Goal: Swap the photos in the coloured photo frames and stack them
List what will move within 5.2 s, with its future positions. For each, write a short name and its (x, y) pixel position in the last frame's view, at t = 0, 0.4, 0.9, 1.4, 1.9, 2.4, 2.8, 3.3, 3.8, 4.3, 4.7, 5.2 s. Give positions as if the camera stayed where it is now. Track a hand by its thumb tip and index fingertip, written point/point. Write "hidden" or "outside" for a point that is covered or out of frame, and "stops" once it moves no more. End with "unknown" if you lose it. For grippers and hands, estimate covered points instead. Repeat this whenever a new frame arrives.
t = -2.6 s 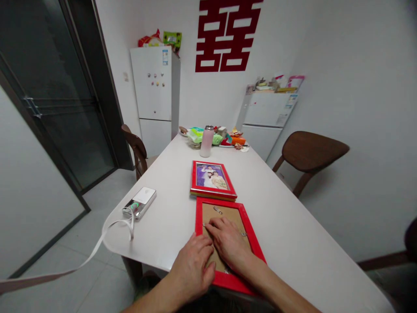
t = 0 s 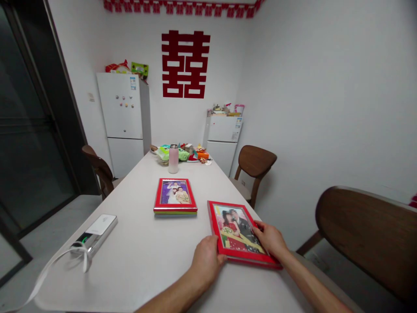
red frame for purple wedding photo: (175, 194) (175, 194) (170, 206) (181, 237) (174, 264) (175, 265) (175, 265) (173, 261) (175, 264) (179, 264) (178, 265) (178, 268)
brown backing board with stand: hidden hidden hidden (171, 238) (171, 263) (173, 263) (172, 263) (170, 260) (173, 262) (175, 262) (173, 263) (169, 257)
purple wedding photo with cream backing sheet: (175, 193) (175, 193) (171, 205) hidden hidden hidden hidden hidden hidden hidden hidden hidden
left hand: (224, 259)/(226, 243) (179, 222)/(176, 215) (158, 212)/(159, 210) (170, 278)/(181, 249) outside/(199, 289) outside/(200, 292) outside/(193, 287) (153, 274)/(154, 247) (149, 276)/(155, 248) (149, 277)/(153, 247) (149, 276)/(153, 246) (154, 265)/(155, 245)
right hand: (253, 226)/(251, 222) (214, 215)/(212, 207) (168, 225)/(168, 219) (198, 220)/(193, 211) (191, 249)/(190, 239) (196, 248)/(193, 241) (193, 247)/(189, 240) (169, 290)/(163, 295) (159, 249)/(158, 252) (175, 231)/(174, 230) (174, 254)/(175, 243) (179, 260)/(176, 245)

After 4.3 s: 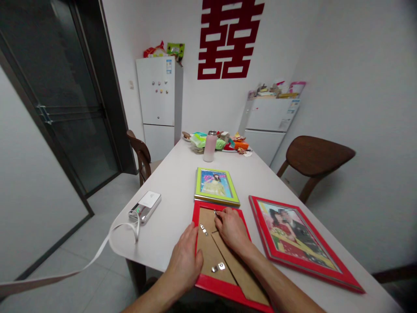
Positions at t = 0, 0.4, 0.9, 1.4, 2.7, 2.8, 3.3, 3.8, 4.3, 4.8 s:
red frame for purple wedding photo: (225, 250) (227, 251) (228, 253) (227, 251) (236, 247) (234, 246) (232, 249) (231, 248) stops
brown backing board with stand: (224, 247) (225, 248) (225, 244) (178, 234) (165, 236) stops
purple wedding photo with cream backing sheet: hidden hidden hidden (225, 247) (224, 226) (216, 226) (193, 237) (194, 237) (194, 235) (213, 222)
left hand: (196, 252)/(198, 228) (197, 252)/(199, 227) (205, 244)/(203, 226) (163, 222)/(161, 224) (251, 244)/(234, 205) (228, 231)/(219, 198) (170, 232)/(168, 210) (171, 236)/(175, 216) (201, 271)/(203, 233) (204, 226)/(206, 213)
right hand: (218, 217)/(216, 216) (221, 238)/(220, 229) (231, 246)/(224, 231) (247, 243)/(245, 232) (247, 225)/(254, 207) (247, 226)/(252, 209) (252, 241)/(249, 227) (246, 239)/(244, 229) (206, 230)/(198, 224) (229, 219)/(220, 213)

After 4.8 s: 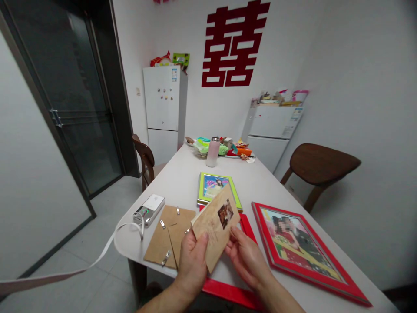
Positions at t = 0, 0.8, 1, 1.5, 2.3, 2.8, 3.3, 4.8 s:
brown backing board with stand: (171, 237) (171, 237) (171, 237) (176, 238) (217, 241) (230, 242) (232, 243) (232, 245)
purple wedding photo with cream backing sheet: (216, 226) (230, 247) (230, 247) (228, 248) (239, 229) hidden hidden hidden
left hand: (208, 229)/(210, 217) (219, 284)/(217, 251) (221, 282)/(217, 250) (169, 282)/(172, 236) (211, 286)/(204, 239) (225, 278)/(218, 247) (231, 304)/(218, 250) (225, 306)/(218, 249)
right hand: (231, 223)/(222, 218) (241, 231)/(235, 224) (239, 231)/(240, 230) (220, 235)/(219, 224) (238, 271)/(226, 245) (247, 275)/(237, 251) (242, 244)/(238, 234) (218, 239)/(208, 234)

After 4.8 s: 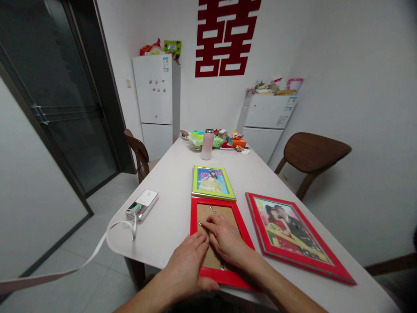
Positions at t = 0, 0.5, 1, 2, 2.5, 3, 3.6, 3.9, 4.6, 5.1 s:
red frame for purple wedding photo: (223, 240) (222, 241) (222, 241) (269, 226) (298, 224) (289, 222) (293, 229) stops
lime green photo frame: (212, 181) (212, 181) (212, 181) (212, 181) (212, 181) (212, 181) (213, 189) (212, 203) (215, 233) (212, 241)
brown backing board with stand: (222, 238) (222, 240) (221, 239) hidden hidden hidden hidden hidden hidden (212, 239)
purple wedding photo with cream backing sheet: hidden hidden hidden (271, 224) (297, 222) (288, 220) (293, 227) stops
blue photo of woman with cream backing sheet: (212, 180) (212, 180) (212, 180) (212, 180) (212, 180) (212, 180) (213, 188) (212, 203) (208, 235) hidden
left hand: (217, 296)/(211, 241) (218, 297)/(211, 244) (221, 296)/(211, 245) (275, 250)/(243, 207) (279, 250)/(279, 222) (237, 227)/(228, 208) (206, 219)/(208, 200) (216, 233)/(218, 218) (207, 214)/(194, 194) (197, 231)/(197, 212)
right hand: (211, 232)/(202, 227) (213, 220)/(207, 216) (215, 204)/(216, 209) (279, 232)/(269, 216) (313, 221)/(310, 213) (283, 210)/(277, 201) (223, 212)/(216, 203) (232, 220)/(235, 205) (229, 257)/(226, 215) (199, 289)/(180, 255)

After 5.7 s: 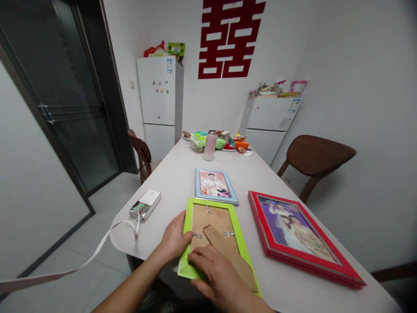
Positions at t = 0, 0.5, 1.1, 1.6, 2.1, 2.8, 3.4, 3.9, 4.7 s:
lime green photo frame: (216, 243) (217, 241) (216, 240) (216, 239) (217, 241) (216, 241) (217, 240) (218, 244) (225, 243)
brown backing board with stand: (216, 239) (216, 238) (217, 237) (215, 236) (215, 238) (214, 237) (215, 237) (201, 230) (171, 231)
left hand: (189, 232)/(189, 211) (190, 232)/(189, 211) (188, 230)/(189, 215) (188, 230)/(189, 216) (189, 230)/(189, 216) (189, 230)/(189, 216) (190, 231)/(190, 217) (190, 221)/(193, 211) (159, 219)/(160, 208)
right hand: (199, 277)/(188, 261) (233, 230)/(226, 231) (194, 230)/(195, 235) (198, 225)/(196, 229) (210, 209)/(207, 210) (218, 267)/(213, 261) (221, 251)/(215, 233) (211, 242)/(206, 227) (246, 238)/(240, 222)

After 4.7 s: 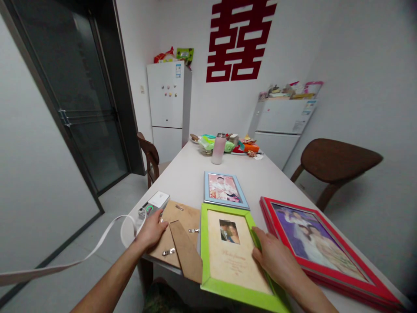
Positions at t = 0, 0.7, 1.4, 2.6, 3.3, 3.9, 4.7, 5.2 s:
blue photo of woman with cream backing sheet: (235, 248) (236, 247) (231, 229) (204, 242) (214, 216) (244, 252) (236, 246) (234, 247)
left hand: (168, 221)/(169, 210) (170, 226)/(172, 215) (239, 235)/(224, 201) (185, 239)/(189, 219) (207, 239)/(212, 218) (214, 261)/(213, 233) (220, 269)/(223, 246) (187, 270)/(186, 233)
right hand: (259, 247)/(252, 229) (259, 239)/(260, 219) (256, 233)/(262, 212) (229, 239)/(227, 226) (228, 222)/(219, 218) (254, 232)/(247, 221) (245, 230)/(245, 227) (235, 234)/(234, 222)

